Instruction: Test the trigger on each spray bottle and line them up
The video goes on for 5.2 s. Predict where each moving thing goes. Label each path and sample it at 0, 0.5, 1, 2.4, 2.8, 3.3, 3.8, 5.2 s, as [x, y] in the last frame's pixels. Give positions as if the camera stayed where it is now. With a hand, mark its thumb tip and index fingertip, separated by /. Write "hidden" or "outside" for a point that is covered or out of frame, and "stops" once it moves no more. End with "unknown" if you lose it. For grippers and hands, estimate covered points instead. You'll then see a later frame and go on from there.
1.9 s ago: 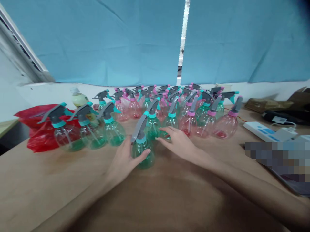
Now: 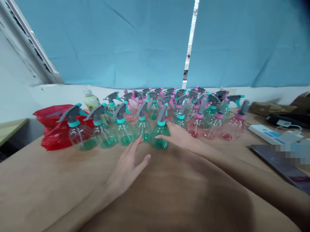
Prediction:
green spray bottle with gray head: [161, 130] [164, 161] [163, 159] [165, 145] stops
left hand: [148, 156]/[142, 138] [179, 147]/[170, 126] [170, 145]/[175, 134] [170, 132]/[174, 130] [169, 132]/[175, 128] [171, 132]/[175, 122] [171, 132]/[174, 125] [169, 132]/[172, 131]
right hand: [157, 137]/[163, 125] [162, 177]/[165, 151] [175, 181]/[171, 151] [179, 159]/[175, 147] [181, 159]/[175, 147] [181, 158]/[175, 148] stops

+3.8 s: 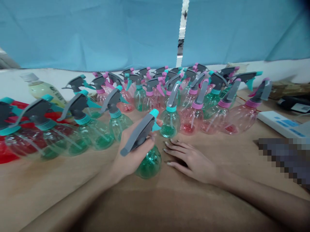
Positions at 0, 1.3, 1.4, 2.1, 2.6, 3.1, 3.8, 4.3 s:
left hand: [153, 137]/[158, 127] [151, 138]/[156, 135] [151, 137]/[156, 134] [153, 137]/[160, 125] [153, 137]/[158, 129] [153, 136]/[153, 135] unknown

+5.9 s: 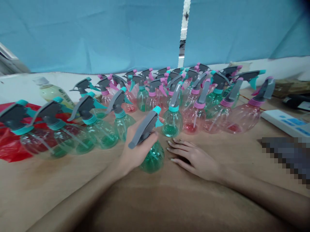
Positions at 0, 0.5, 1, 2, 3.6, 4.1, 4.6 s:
right hand: [175, 161]/[167, 150] [174, 161]/[167, 150] [175, 161]/[167, 150] [174, 161]/[167, 151] [174, 161]/[167, 152] [174, 165]/[166, 153] [141, 176]/[150, 141]

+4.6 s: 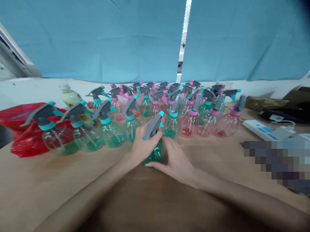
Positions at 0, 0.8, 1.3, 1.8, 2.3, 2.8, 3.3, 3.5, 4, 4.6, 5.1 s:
green spray bottle with gray head: [155, 144] [153, 129] [152, 123] [153, 121] stops
green spray bottle with gray head: [172, 122] [172, 122] [172, 122] [172, 122] [172, 121] [173, 137] [164, 154] [163, 154] [163, 153] [162, 154] [162, 150]
left hand: [158, 131]/[158, 134] [142, 161]/[144, 149] [148, 166]/[149, 154] [151, 168]/[151, 154] [162, 164]/[162, 151] [179, 135]/[173, 118] [174, 136]/[175, 127] [167, 139]/[172, 135] [166, 140]/[171, 139] [167, 141]/[172, 138] [167, 137]/[170, 131]
right hand: [149, 164]/[156, 138] [152, 139]/[158, 123] [150, 131]/[157, 117] [176, 127]/[180, 121] [166, 125]/[177, 111] [168, 146]/[176, 132] [157, 178]/[164, 147] [167, 178]/[164, 146] [177, 170]/[171, 148] [178, 168]/[171, 148] [179, 166]/[172, 148]

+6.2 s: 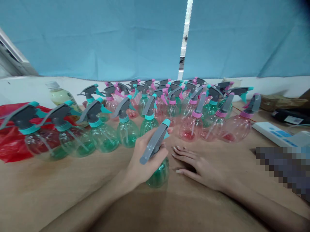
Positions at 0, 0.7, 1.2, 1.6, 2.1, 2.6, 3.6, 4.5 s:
left hand: [165, 147]/[170, 134] [163, 149]/[170, 141] [161, 148]/[168, 144] [161, 147]/[168, 133] [162, 147]/[169, 132] [163, 146]/[168, 136] [161, 146]/[166, 143] [161, 145]/[166, 137]

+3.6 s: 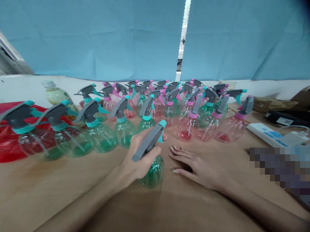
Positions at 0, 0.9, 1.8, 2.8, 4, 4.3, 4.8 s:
left hand: [157, 146]/[162, 143] [158, 145]/[162, 138] [159, 145]/[165, 133] unknown

